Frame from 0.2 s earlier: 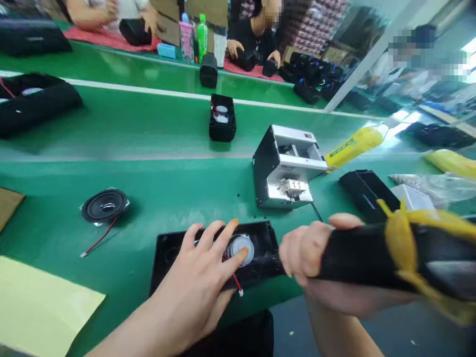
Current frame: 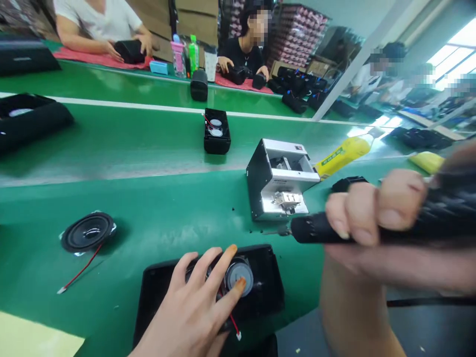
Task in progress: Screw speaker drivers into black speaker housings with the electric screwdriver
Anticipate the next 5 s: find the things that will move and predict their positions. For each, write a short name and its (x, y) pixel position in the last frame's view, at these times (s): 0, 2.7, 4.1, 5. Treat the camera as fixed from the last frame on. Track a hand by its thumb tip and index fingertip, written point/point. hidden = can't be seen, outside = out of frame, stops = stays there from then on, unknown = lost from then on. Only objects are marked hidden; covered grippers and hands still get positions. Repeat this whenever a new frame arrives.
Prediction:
black electric screwdriver: hidden hidden outside (292, 169)
black speaker housing with two drivers: (212, 293) (218, 283) (215, 283) (216, 289)
left hand: (232, 321)/(241, 282) (209, 347)/(229, 280) (214, 325)/(226, 281) (215, 333)/(229, 283)

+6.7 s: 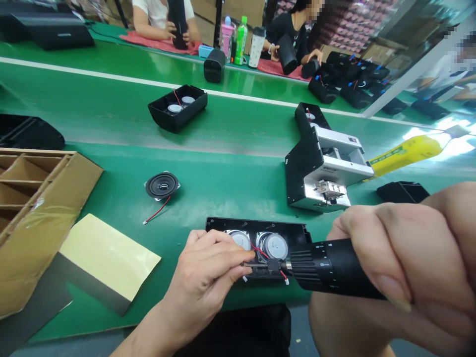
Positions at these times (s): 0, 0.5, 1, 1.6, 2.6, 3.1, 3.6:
black electric screwdriver: hidden hidden (398, 280) (358, 262) (348, 291) (339, 299) (339, 306)
left hand: (246, 259)/(258, 259) (252, 261)/(261, 261) (242, 279)/(251, 244) (239, 273)/(251, 245) (242, 274)/(250, 245) stops

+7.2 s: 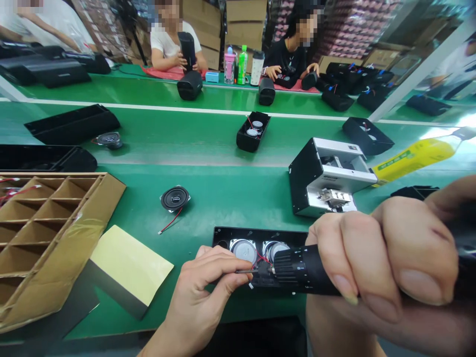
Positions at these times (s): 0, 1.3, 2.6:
black electric screwdriver: (379, 273) (270, 251) hidden
black speaker housing with two drivers: (260, 258) (242, 256) (246, 256)
left hand: (246, 268)/(256, 274) (240, 283)/(244, 246) (241, 285)/(244, 247)

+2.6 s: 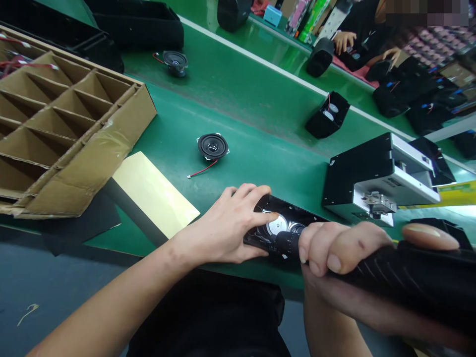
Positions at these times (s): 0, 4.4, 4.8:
black speaker housing with two drivers: (279, 228) (342, 21) (342, 21)
black speaker housing: (138, 23) (138, 23) (261, 190)
round speaker driver with red wire: (175, 62) (234, 45) (230, 78)

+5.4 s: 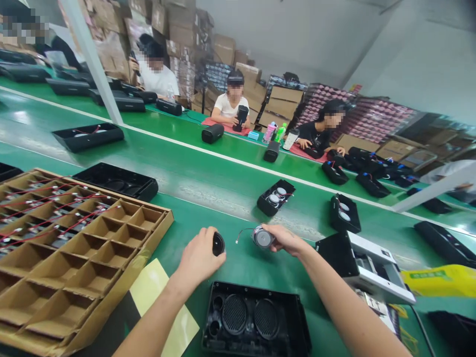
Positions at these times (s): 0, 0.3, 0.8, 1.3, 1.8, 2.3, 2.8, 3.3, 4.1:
round speaker driver with red wire: (216, 244) (209, 240) (193, 265) (225, 260) (249, 304) (242, 315) (241, 311) stops
round speaker driver with red wire: (263, 237) (267, 248) (266, 249) (275, 258) (282, 306) (277, 316) (271, 314) stops
left hand: (221, 251)/(218, 239) (216, 247)/(203, 234) (193, 280)/(197, 251) (222, 268)/(220, 248) (243, 318)/(248, 292) (237, 327)/(243, 301) (231, 324)/(240, 302) (231, 319)/(242, 302) (233, 315)/(242, 300)
right hand: (257, 226)/(257, 236) (264, 241)/(267, 241) (264, 253)/(262, 240) (282, 257)/(274, 245) (284, 320)/(276, 284) (278, 334)/(271, 302) (273, 334)/(266, 301) (279, 329)/(270, 304) (280, 327)/(270, 305)

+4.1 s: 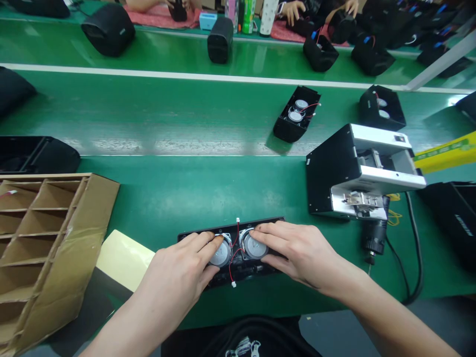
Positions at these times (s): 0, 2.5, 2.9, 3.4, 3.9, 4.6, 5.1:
black electric screwdriver: (374, 228) hidden outside outside hidden (461, 181) (402, 174)
black speaker housing: (234, 252) (236, 255) (235, 253) (245, 248) (257, 246) stops
left hand: (212, 256)/(222, 240) (256, 266)/(261, 230) (244, 258)/(267, 242) (257, 255)/(278, 240) (273, 259)/(284, 240) (272, 264)/(280, 241) (273, 265)/(279, 240)

